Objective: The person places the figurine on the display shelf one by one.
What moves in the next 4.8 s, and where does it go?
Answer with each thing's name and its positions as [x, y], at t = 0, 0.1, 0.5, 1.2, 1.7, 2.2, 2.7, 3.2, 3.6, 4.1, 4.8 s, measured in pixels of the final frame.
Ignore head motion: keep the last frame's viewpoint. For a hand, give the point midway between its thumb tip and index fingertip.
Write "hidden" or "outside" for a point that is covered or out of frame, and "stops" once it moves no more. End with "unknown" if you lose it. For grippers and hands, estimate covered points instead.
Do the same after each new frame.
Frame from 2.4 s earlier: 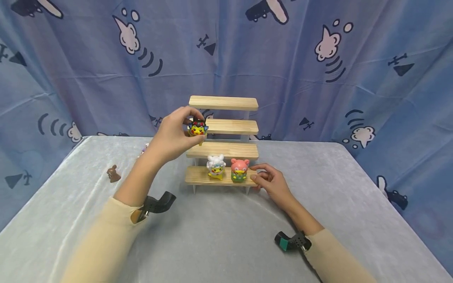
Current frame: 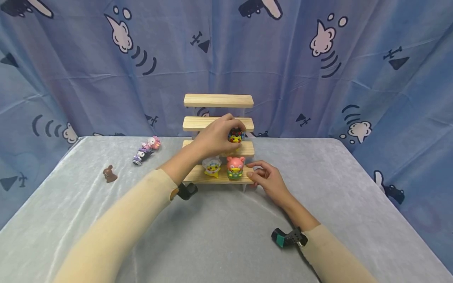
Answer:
left hand: [250, 139] [250, 140] [251, 143] [249, 143] [243, 135] [218, 131] [189, 137] [157, 145] [134, 144] [121, 153] [124, 167]

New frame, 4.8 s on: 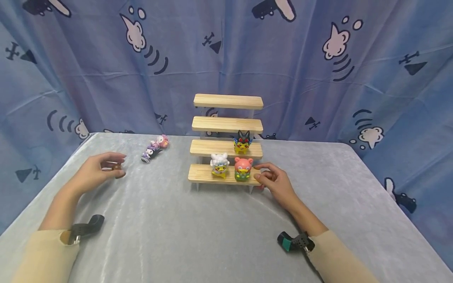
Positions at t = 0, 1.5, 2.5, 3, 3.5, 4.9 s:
small brown bear figurine: [117, 167] [120, 167] [122, 165] [121, 162] [127, 150] [184, 117]
left hand: [134, 164] [135, 168] [136, 165] [136, 162] [140, 150] [197, 118]

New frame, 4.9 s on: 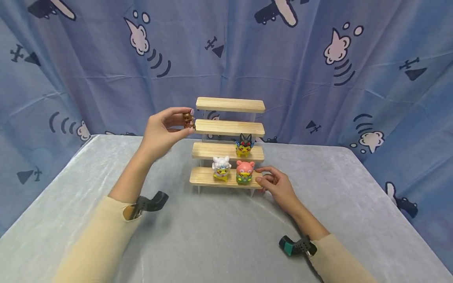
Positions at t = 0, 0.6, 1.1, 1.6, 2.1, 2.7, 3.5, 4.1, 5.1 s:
small brown bear figurine: [188, 120] [206, 117] [216, 128] [218, 136] [220, 140] [220, 143] stops
left hand: [200, 121] [218, 116] [228, 128] [230, 137] [232, 141] [231, 143] [233, 142] [219, 130] [178, 134]

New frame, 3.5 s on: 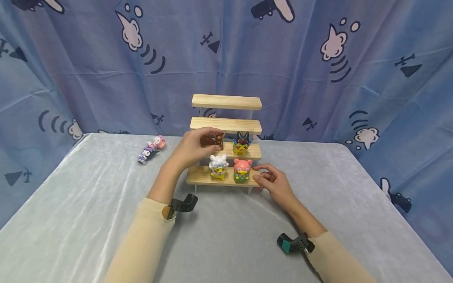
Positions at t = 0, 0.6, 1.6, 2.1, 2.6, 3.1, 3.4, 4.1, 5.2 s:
black and purple Kuromi figurine: [146, 155] [146, 155] [146, 155] [146, 155] [146, 155] [149, 154] [149, 154] [152, 148] [170, 129]
left hand: [230, 140] [215, 128] [173, 132] [155, 139] [157, 146] [159, 148] [159, 148] [162, 146] [177, 125]

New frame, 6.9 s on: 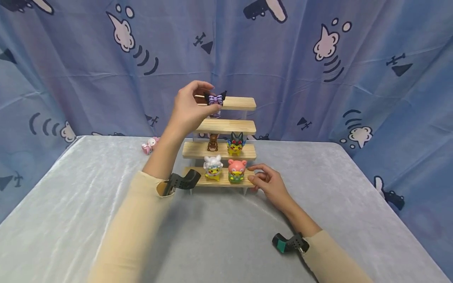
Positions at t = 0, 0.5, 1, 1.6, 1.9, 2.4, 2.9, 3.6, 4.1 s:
black and purple Kuromi figurine: [215, 103] [224, 105] [231, 106] [235, 113] [235, 116] stops
left hand: [224, 99] [235, 104] [242, 106] [246, 113] [245, 115] [247, 114] [228, 107] [187, 113] [173, 126]

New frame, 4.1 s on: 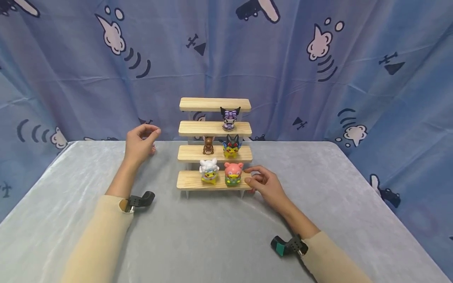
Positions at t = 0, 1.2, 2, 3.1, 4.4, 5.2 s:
pink My Melody figurine: [151, 149] [148, 147] [150, 149] [154, 140] [164, 116] [191, 111]
left hand: [167, 129] [156, 143] [163, 147] [167, 136] [175, 111] [200, 106]

